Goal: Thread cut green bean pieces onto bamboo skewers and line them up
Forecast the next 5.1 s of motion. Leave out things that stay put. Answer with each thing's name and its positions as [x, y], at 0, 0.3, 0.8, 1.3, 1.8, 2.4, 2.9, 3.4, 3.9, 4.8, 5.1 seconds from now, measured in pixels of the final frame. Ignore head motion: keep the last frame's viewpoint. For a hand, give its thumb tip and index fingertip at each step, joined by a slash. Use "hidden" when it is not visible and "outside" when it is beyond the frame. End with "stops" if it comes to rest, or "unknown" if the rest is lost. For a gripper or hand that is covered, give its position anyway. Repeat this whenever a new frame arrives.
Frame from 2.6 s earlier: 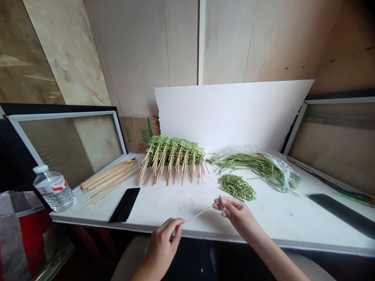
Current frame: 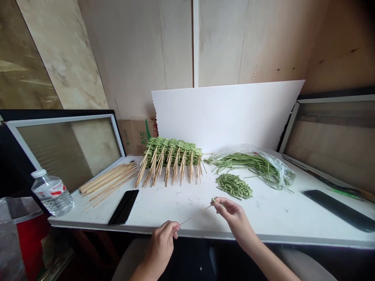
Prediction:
bamboo skewer: [193, 216] [194, 215] [197, 219] [201, 216] [204, 220] [204, 222] [204, 217] [199, 211] [198, 213] stops
cut green bean piece: [213, 201] [215, 199] [209, 206] [210, 206] [209, 208] [207, 213] [208, 208] [203, 208] [203, 210] stops
left hand: [171, 226]/[179, 230] [177, 226]/[180, 227] [178, 234]/[185, 242] [181, 231]/[187, 241] [194, 239]/[195, 249] [193, 243]/[198, 261] [194, 238]/[195, 242] [187, 231]/[191, 234] [182, 229]/[186, 231] [178, 230]/[185, 224] [176, 230]/[185, 227]
right hand: [215, 203]/[214, 205] [216, 199]/[215, 205] [211, 208]/[210, 209] [212, 207]/[210, 209] [210, 207]/[210, 211] [209, 216]/[207, 217] [209, 210]/[209, 215] [222, 200]/[219, 199] [224, 200]/[222, 204] [225, 194]/[219, 196] [223, 196]/[219, 198]

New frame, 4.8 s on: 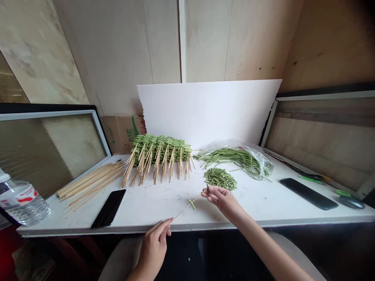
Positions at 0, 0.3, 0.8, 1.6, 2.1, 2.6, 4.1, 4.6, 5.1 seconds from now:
cut green bean piece: [192, 204] [192, 206] [193, 208] [189, 201] [189, 202] [191, 204] [192, 207] [187, 198] [187, 200]
cut green bean piece: [208, 189] [207, 190] [203, 193] [191, 199] [191, 201] [193, 202] [193, 205] [188, 196] [189, 198]
cut green bean piece: hidden hidden hidden hidden hidden [209, 188] [195, 203] [190, 195] [191, 197]
right hand: [211, 187]/[206, 189] [209, 189]/[206, 191] [205, 195]/[201, 197] [211, 189]/[208, 188] [214, 191]/[212, 194] [211, 186]/[206, 190] [196, 202]/[195, 206] [209, 189]/[206, 185] [211, 190]/[209, 191]

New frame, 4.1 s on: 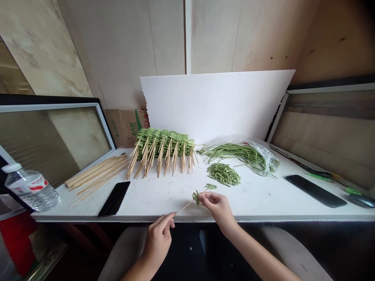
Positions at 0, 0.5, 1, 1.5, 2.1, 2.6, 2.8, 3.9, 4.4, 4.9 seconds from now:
bamboo skewer: [189, 205] [186, 195] [187, 196] [188, 196] [188, 200] [188, 201] [188, 201] [187, 195] [187, 196] [188, 199]
cut green bean piece: [195, 200] [190, 191] [190, 193] [192, 194] [193, 196] [194, 197] [193, 197] [190, 193] [190, 194] [193, 196]
cut green bean piece: [196, 198] [191, 189] [192, 191] [193, 192] [195, 195] [195, 197] [195, 196] [192, 192] [192, 192] [195, 194]
cut green bean piece: [198, 197] [193, 189] [194, 190] [195, 192] [197, 193] [197, 195] [196, 196] [193, 190] [194, 191] [196, 194]
cut green bean piece: hidden hidden hidden [210, 176] [209, 179] [209, 181] [208, 182] [195, 189] [196, 190] [198, 192]
right hand: [199, 196]/[198, 200] [212, 183]/[210, 179] [214, 184]/[212, 185] [212, 179]/[209, 180] [212, 181]/[209, 181] [211, 183]/[209, 184] [210, 183]/[209, 185] [215, 181]/[212, 179] [211, 184]/[211, 185] [213, 179]/[209, 183]

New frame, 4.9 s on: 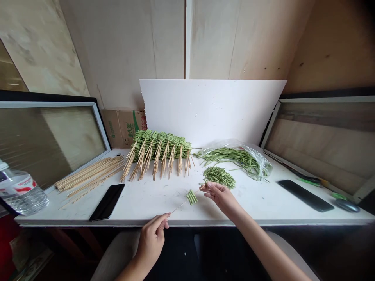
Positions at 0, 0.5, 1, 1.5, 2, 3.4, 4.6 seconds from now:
cut green bean piece: [206, 185] [206, 185] [206, 185] [200, 194] [192, 190] [196, 196] [196, 197]
right hand: [209, 183]/[205, 186] [210, 184]/[205, 186] [209, 186]/[206, 189] [202, 196]/[202, 198] [208, 183]/[205, 181] [211, 185]/[206, 188] [207, 188]/[202, 192]

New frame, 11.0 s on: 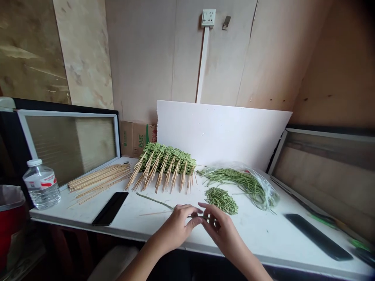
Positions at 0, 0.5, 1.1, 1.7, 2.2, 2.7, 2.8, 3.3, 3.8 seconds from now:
long green bean: [182, 212] [191, 208] [176, 219] [175, 220] [168, 216] [164, 212] [164, 212] [168, 216] [168, 216]
left hand: [202, 218]/[204, 214] [193, 210]/[196, 209] [203, 220]/[204, 221] [203, 221]/[205, 222] [197, 214]/[199, 219] [195, 213]/[198, 207] [197, 215]/[196, 206] [201, 220]/[202, 219] [200, 223]/[202, 229]
right hand: [202, 219]/[199, 206] [212, 215]/[211, 211] [205, 222]/[205, 222] [208, 219]/[207, 223] [206, 216]/[206, 217] [222, 203]/[216, 205] [221, 203]/[213, 205] [207, 217]/[205, 217] [202, 225]/[203, 229]

